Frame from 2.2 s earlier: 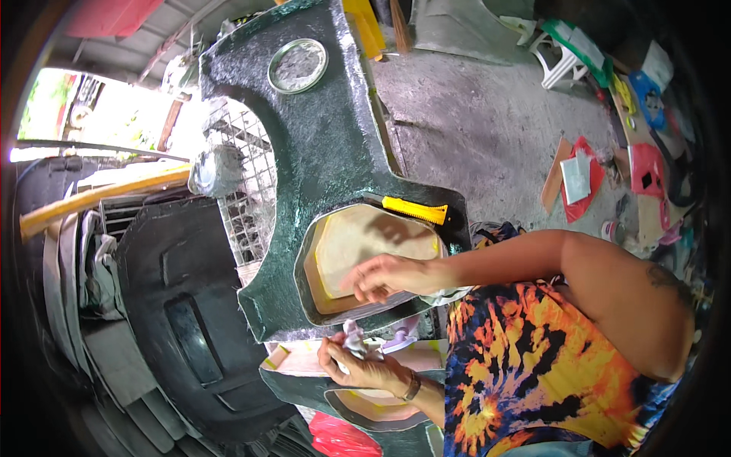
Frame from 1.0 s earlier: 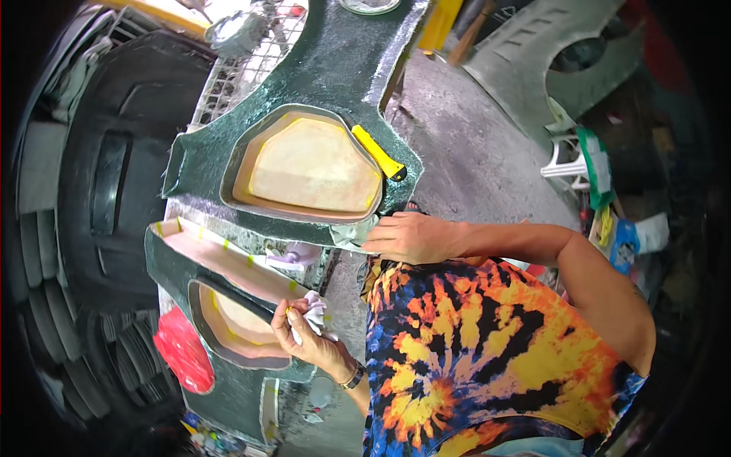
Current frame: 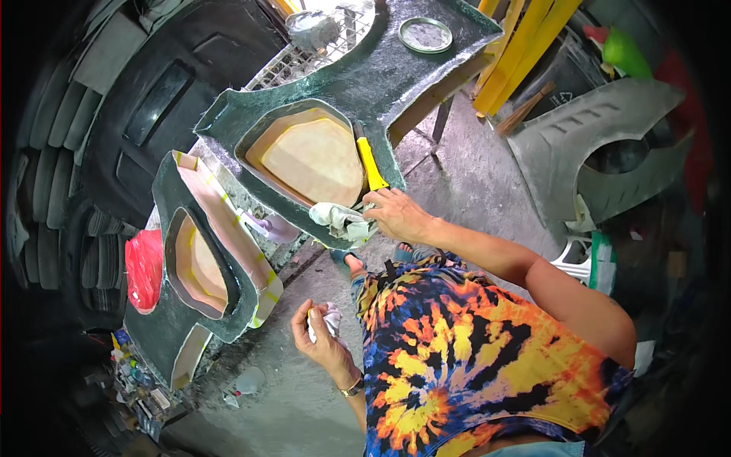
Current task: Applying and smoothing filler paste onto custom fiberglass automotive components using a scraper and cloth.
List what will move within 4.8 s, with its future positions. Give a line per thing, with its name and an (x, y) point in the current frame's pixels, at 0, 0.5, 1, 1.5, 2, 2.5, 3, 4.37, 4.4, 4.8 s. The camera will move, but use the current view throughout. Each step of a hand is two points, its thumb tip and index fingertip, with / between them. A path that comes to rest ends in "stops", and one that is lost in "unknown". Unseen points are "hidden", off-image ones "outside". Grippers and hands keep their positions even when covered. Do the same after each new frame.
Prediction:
grey-white crumpled rag: (340, 221) (329, 230) (361, 222) (400, 188) (411, 78) (459, 83) stops
small white wiping cloth: (327, 321) (328, 319) (329, 303) (327, 298) (329, 317) (319, 281) (311, 269) (338, 268) (339, 268) (329, 264)
left hand: (313, 310)/(309, 303) (312, 307)/(309, 300) (314, 290)/(313, 283) (314, 286)/(311, 279) (317, 306)/(314, 298) (302, 267)/(301, 258) (295, 249)/(296, 242) (315, 242)/(314, 234) (317, 242)/(316, 233) (311, 240)/(310, 232)
right hand: (379, 221)/(366, 215) (336, 225)/(334, 217) (356, 205)/(352, 199) (384, 165)/(380, 157) (411, 73)/(400, 62) (319, 131)/(328, 123) (312, 127)/(316, 124) (323, 123)/(327, 120) (325, 120)/(326, 118) (310, 115)/(322, 115)

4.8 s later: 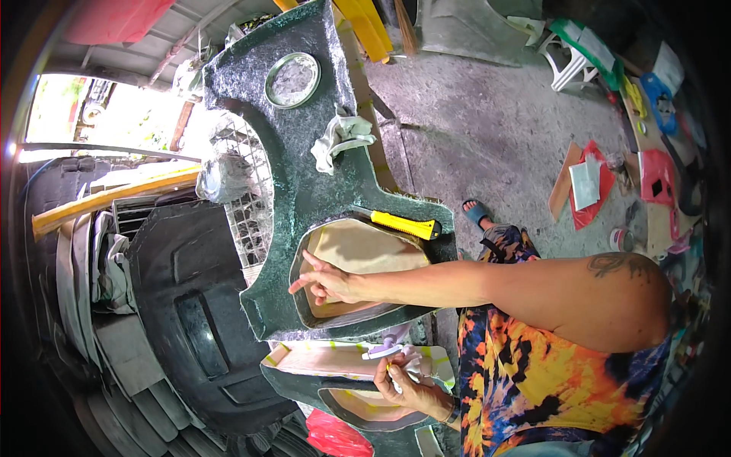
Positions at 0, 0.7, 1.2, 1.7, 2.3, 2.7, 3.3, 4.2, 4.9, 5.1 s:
small white wiping cloth: (411, 367) (409, 364) (419, 358) (419, 356) (425, 353) (429, 347) (425, 359) (419, 362) (415, 365) (414, 367)
left hand: (389, 368)/(385, 360) (394, 364)/(387, 359) (399, 347)/(405, 344) (401, 342)/(406, 334) (409, 338)/(413, 335) (417, 332)/(419, 332) (414, 343)/(415, 340) (400, 360)/(403, 355) stops
right hand: (305, 274)/(309, 250) (350, 275)/(362, 277) (410, 353)/(389, 356) (411, 348)/(395, 349) (416, 332)/(415, 325) (419, 333)/(413, 328) (420, 338)/(403, 343) (333, 246)/(326, 237) (329, 246)/(321, 231) (329, 248)/(321, 231)

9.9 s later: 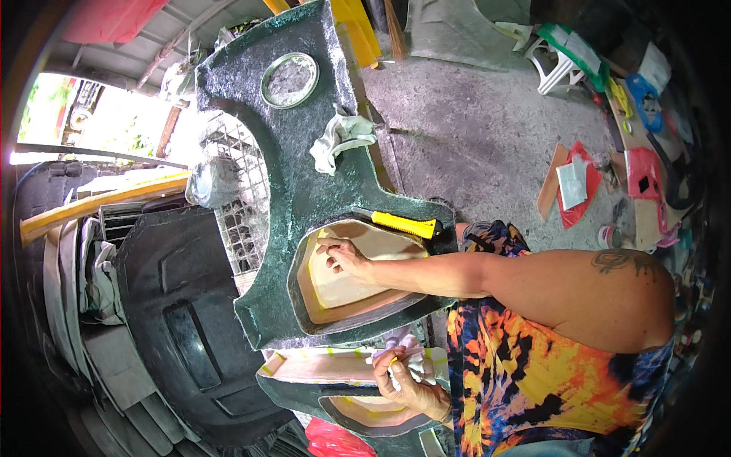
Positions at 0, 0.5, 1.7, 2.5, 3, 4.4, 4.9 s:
small white wiping cloth: (415, 363) (414, 362) (384, 338) (401, 341) (403, 357) stops
small lump of yellow filler putty: (395, 359) (394, 358) (363, 328) (379, 336) (383, 349) hidden hidden
left hand: (394, 363)/(395, 356) (394, 361)/(395, 354) (364, 327)/(358, 319) (376, 337)/(375, 332) (379, 352)/(378, 345) (382, 359)/(381, 352) (383, 360)/(381, 352)
right hand: (326, 251)/(314, 245) (320, 250)/(310, 246) (386, 313)/(367, 323) (331, 265)/(323, 248) (303, 274)/(305, 249) (312, 272)/(311, 248) (312, 259)/(303, 252)

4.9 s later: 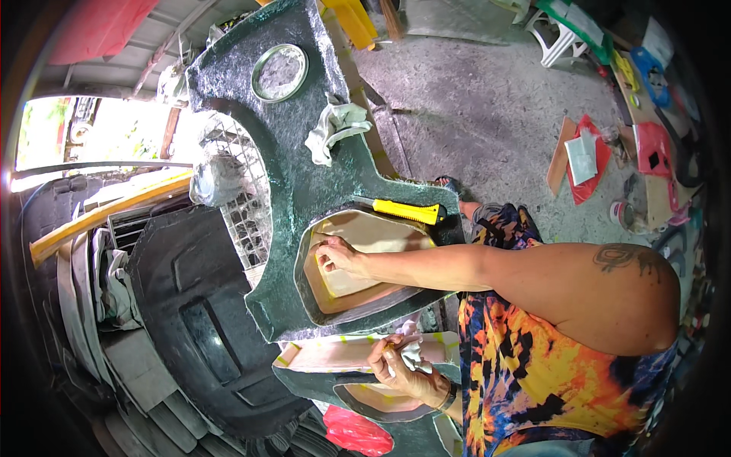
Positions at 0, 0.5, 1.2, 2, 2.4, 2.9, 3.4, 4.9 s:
small white wiping cloth: (409, 353) (407, 354) (398, 344) (395, 333) (385, 348) (403, 347) stops
small lump of yellow filler putty: hidden hidden hidden (369, 322) (357, 344) (382, 341) (383, 348) (382, 347)
left hand: (386, 351)/(384, 343) (385, 353)/(383, 346) (368, 339)/(369, 330) (367, 323)/(368, 318) (380, 352)/(348, 342) (381, 344)/(378, 336) (382, 349)/(380, 344) (380, 352)/(375, 345)
right hand: (317, 250)/(309, 244) (325, 243)/(316, 246) (354, 280)/(336, 273) (379, 323)/(370, 318) (342, 254)/(338, 255) (322, 248)/(314, 237) (315, 260)/(314, 254) (318, 252)/(312, 245)

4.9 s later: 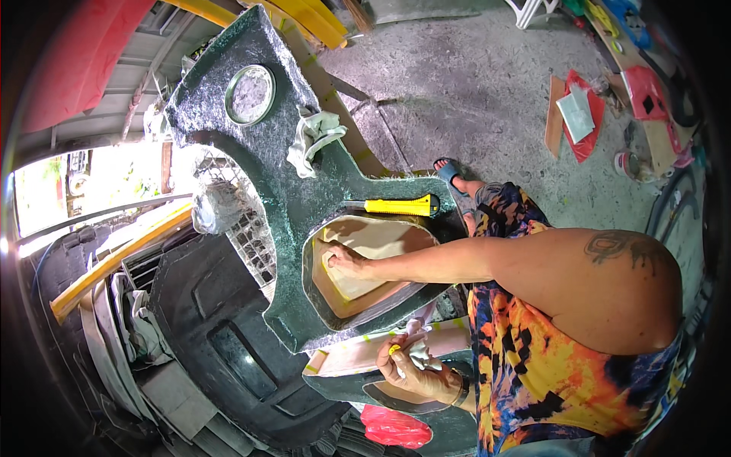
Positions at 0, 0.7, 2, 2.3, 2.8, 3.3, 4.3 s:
small white wiping cloth: (416, 351) (413, 352) (413, 339) (444, 331) (478, 323) (490, 323) (479, 344)
small lump of yellow filler putty: (394, 348) (393, 350) (385, 348) (415, 340) (454, 338) (469, 339) (468, 371)
left hand: (392, 354)/(387, 347) (391, 354)/(389, 347) (393, 346)/(377, 339) (421, 338)/(408, 335) (461, 337)/(443, 339) (470, 336)/(461, 329) (466, 374)/(463, 360)
right hand: (324, 263)/(318, 257) (326, 255)/(327, 250) (404, 328)/(388, 336) (432, 315)/(417, 337) (464, 311)/(456, 335) (473, 305)/(467, 336) (475, 320)/(476, 317)

